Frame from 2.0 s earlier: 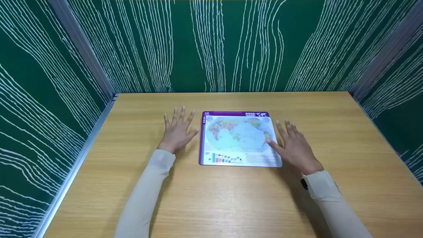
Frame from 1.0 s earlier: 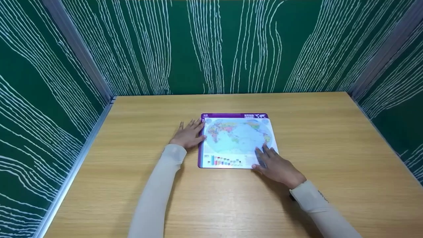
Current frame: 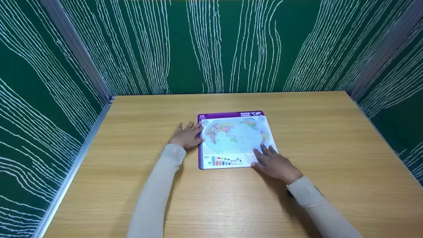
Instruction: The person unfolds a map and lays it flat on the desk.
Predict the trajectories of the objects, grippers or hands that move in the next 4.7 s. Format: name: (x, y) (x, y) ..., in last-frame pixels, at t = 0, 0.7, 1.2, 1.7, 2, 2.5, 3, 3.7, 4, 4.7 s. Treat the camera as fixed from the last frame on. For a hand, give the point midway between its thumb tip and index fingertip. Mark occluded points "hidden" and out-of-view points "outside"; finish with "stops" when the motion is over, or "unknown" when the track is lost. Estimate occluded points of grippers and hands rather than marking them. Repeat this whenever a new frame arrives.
right hand: (262, 156) (263, 150) (264, 145) (266, 142) (265, 140) (266, 138) (264, 136) (252, 145) (246, 152) (240, 159)

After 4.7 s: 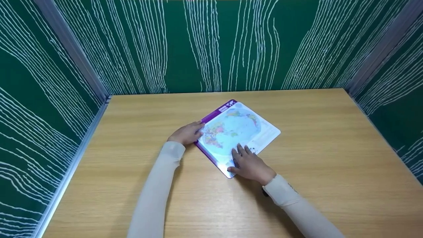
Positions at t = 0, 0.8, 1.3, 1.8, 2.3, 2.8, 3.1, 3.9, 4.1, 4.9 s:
right hand: (239, 158) (240, 158) (242, 157) (244, 156) (246, 154) (246, 151) (247, 149) (250, 146) unknown

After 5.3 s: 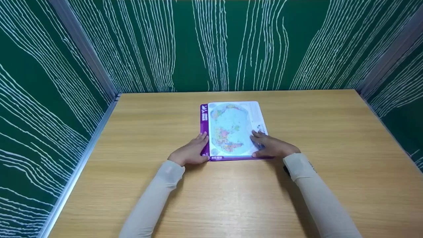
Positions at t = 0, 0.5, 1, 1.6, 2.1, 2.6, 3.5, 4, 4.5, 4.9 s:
right hand: (258, 144) (259, 144) (258, 143) (248, 137) (231, 142) (224, 145) stops

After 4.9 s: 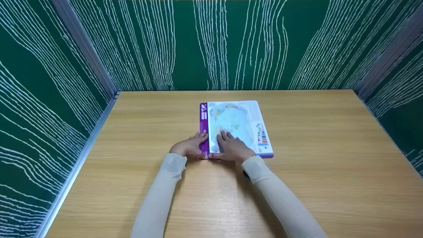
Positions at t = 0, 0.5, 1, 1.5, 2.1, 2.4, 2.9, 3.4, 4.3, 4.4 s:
left hand: (217, 144) (216, 145) (216, 144) (216, 145) (216, 144) (216, 144) (211, 144) (205, 144) (194, 143) unknown
right hand: (221, 144) (223, 141) (226, 138) (233, 133) (243, 130) unknown

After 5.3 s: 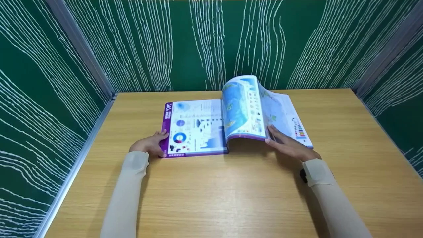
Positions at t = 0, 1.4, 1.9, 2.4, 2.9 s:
left hand: (176, 142) (161, 141) stops
right hand: (276, 131) (285, 139) (286, 142) unknown

